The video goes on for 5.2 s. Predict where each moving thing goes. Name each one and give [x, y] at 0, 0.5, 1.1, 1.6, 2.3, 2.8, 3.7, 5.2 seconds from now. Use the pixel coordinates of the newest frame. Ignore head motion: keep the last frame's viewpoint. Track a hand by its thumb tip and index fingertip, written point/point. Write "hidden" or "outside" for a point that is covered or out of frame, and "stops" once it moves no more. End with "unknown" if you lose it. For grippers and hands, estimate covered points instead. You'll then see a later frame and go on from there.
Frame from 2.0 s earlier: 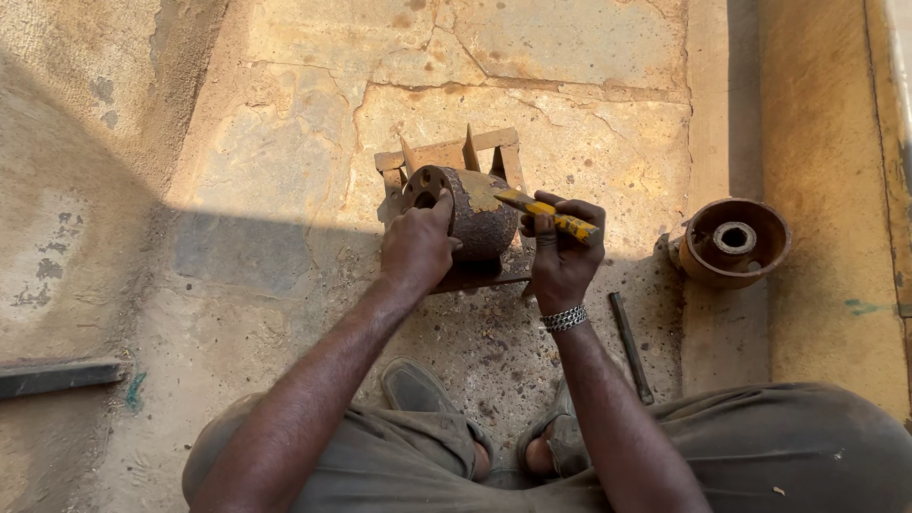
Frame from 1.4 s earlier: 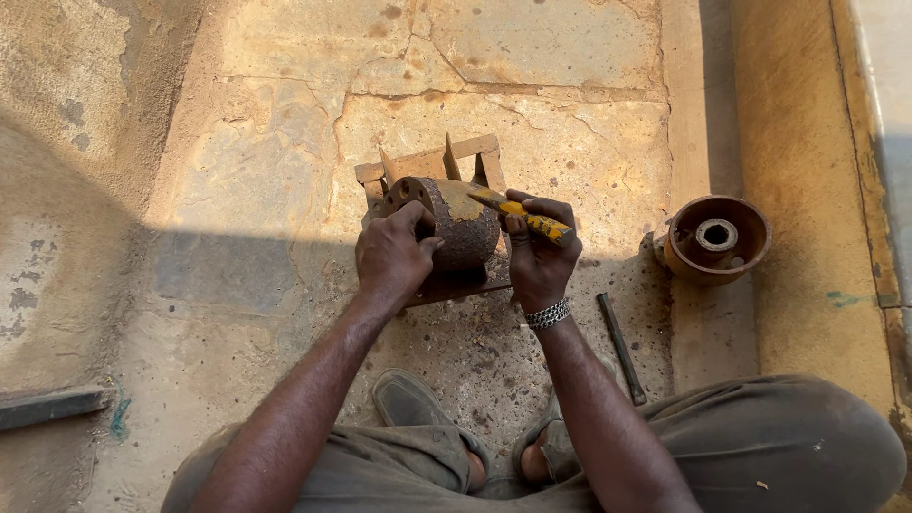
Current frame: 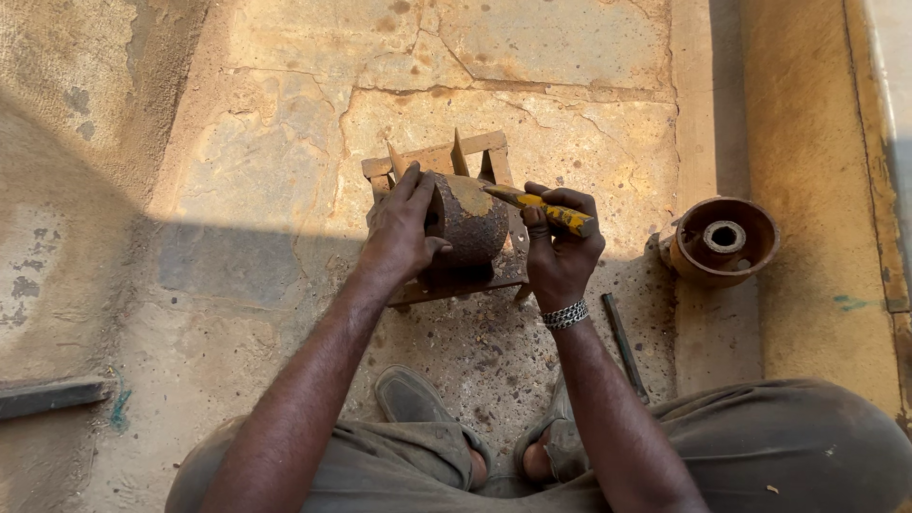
yellow metal chisel: [540, 208] [528, 216] [533, 216] [518, 217] [542, 206] [531, 215] [543, 208] [533, 215]
right hand: [524, 208]/[540, 197] [516, 210]/[528, 199] [522, 210]/[532, 200] [511, 213]/[519, 205] [528, 208]/[537, 198] [519, 208]/[526, 203] [535, 200]/[544, 196] [523, 210]/[532, 205]

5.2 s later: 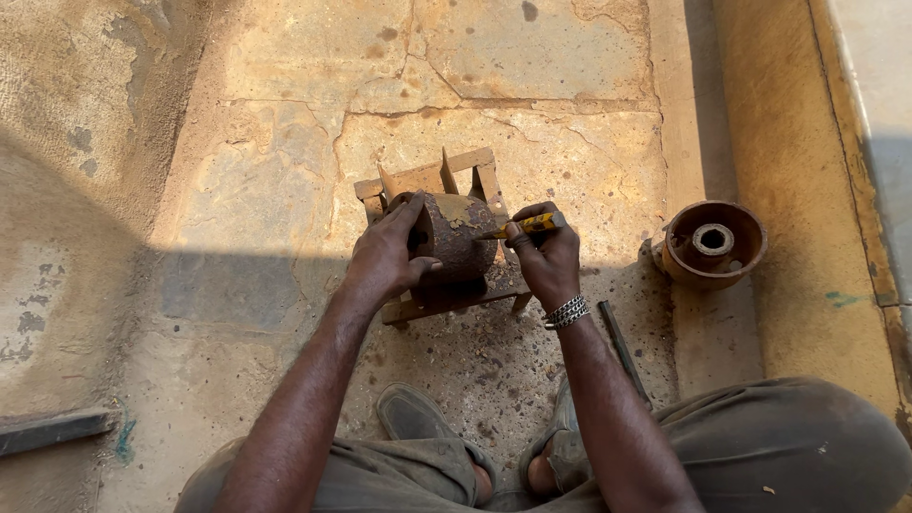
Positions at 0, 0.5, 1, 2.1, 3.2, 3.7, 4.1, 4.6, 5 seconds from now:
yellow metal chisel: [522, 227] [515, 225] [520, 222] [505, 227] [513, 223] [507, 228] stops
right hand: [511, 222]/[519, 217] [499, 226]/[507, 217] [506, 223]/[519, 214] [491, 225]/[499, 217] [491, 225]/[494, 213] [484, 224]/[488, 214] [488, 223]/[487, 217] [480, 228]/[486, 214] [479, 232]/[487, 214]

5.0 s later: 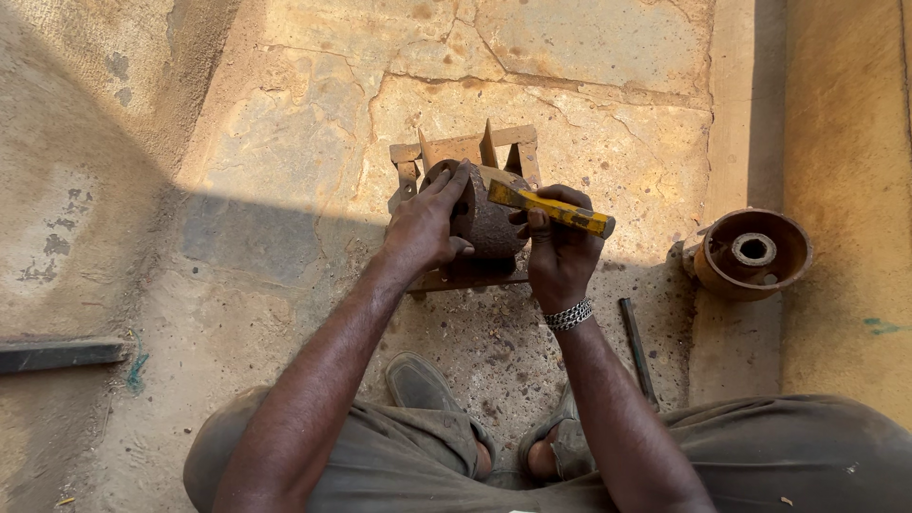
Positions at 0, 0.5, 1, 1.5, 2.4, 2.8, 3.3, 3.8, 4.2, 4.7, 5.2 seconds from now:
yellow metal chisel: [550, 209] [549, 204] [573, 200] [575, 199] [569, 207] [588, 200] [573, 203] [581, 204] [580, 207] [573, 206] [564, 203]
right hand: [523, 211]/[533, 193] [532, 209]/[540, 193] [564, 197]/[569, 189] [570, 195]/[571, 189] [569, 198]/[572, 194] [575, 193]/[575, 190] [564, 197]/[568, 193] [570, 201]/[571, 195] [568, 199]/[572, 193] [567, 198]/[568, 193] [560, 194]/[558, 193]

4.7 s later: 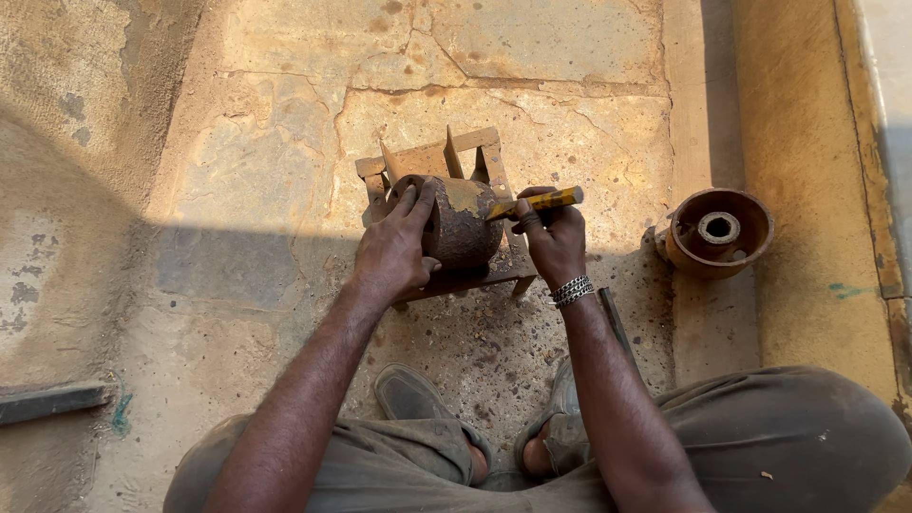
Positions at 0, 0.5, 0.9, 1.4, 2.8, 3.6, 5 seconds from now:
yellow metal chisel: [534, 204] [525, 202] [548, 195] [561, 208] [560, 194] [559, 195] [582, 193]
left hand: [438, 269]/[423, 182] [442, 269]/[426, 180] [441, 269]/[425, 181] [436, 267]/[422, 179] [443, 273]/[431, 180] [432, 269]/[434, 185] [450, 248]/[439, 189]
right hand: [528, 197]/[529, 192] [520, 194]/[519, 192] [536, 189]/[532, 185] [541, 197]/[540, 192] [544, 186]/[542, 177] [559, 180]/[545, 180] [583, 179]/[562, 190]

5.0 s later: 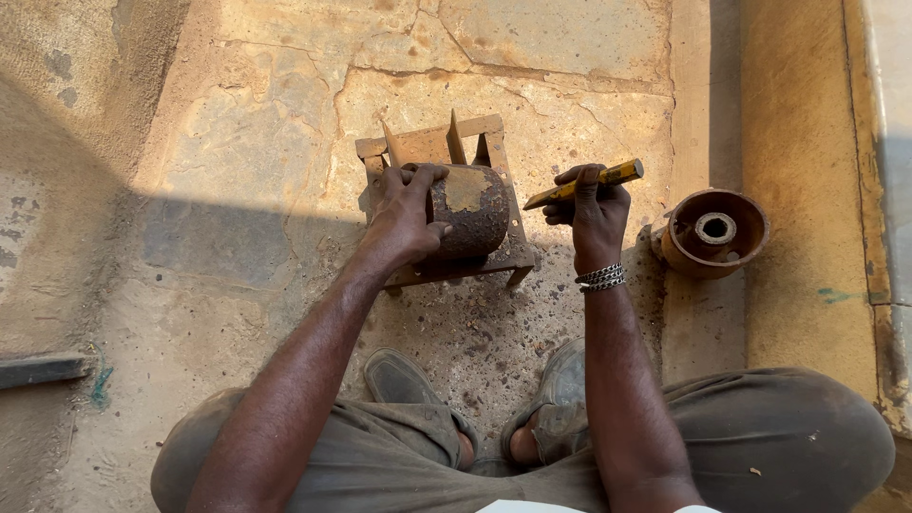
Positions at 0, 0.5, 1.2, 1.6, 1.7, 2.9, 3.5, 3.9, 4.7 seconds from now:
yellow metal chisel: [584, 184] [554, 179] [561, 184] [552, 183] [553, 183] [572, 174] [575, 173] [555, 184] [559, 181]
left hand: [450, 233]/[441, 172] [453, 235]/[443, 172] [453, 231]/[444, 169] [453, 231]/[443, 168] [456, 231]/[444, 168] [458, 249]/[446, 167] stops
right hand: [587, 170]/[564, 181] [531, 182]/[543, 170] [548, 183]/[576, 161] [543, 184]/[569, 166] [545, 184]/[568, 170] [570, 166]/[577, 163] [571, 166]/[579, 164] [565, 173]/[575, 168] [555, 177]/[566, 173]

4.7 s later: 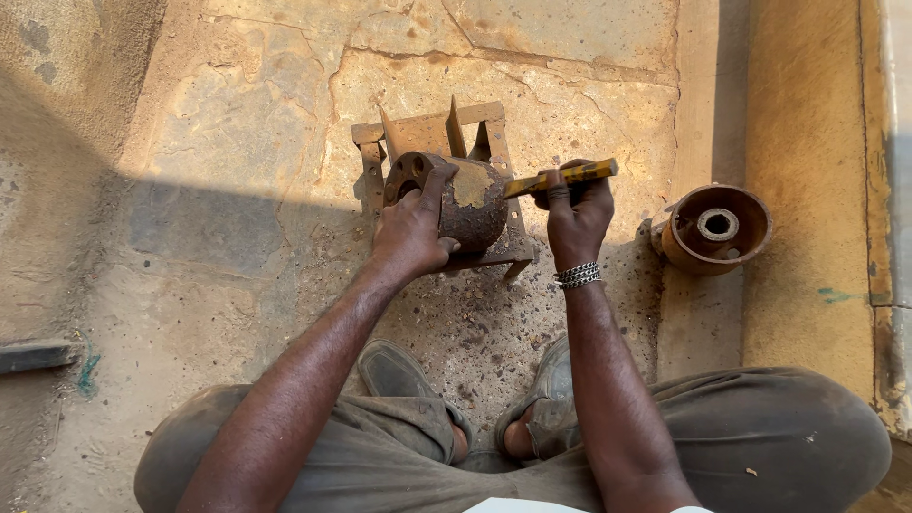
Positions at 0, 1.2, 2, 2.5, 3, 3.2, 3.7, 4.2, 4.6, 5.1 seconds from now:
yellow metal chisel: [560, 177] [553, 185] [549, 185] [562, 182] [567, 178] [553, 184] [544, 189] [543, 185] [559, 184] [545, 185]
right hand: [556, 173]/[568, 169] [559, 176]/[567, 171] [553, 178]/[562, 172] [546, 180]/[556, 170] [553, 176]/[565, 168] [545, 178]/[557, 170] [541, 182]/[551, 174] [538, 183]/[550, 174] [548, 174]/[558, 168] [539, 178]/[550, 170]

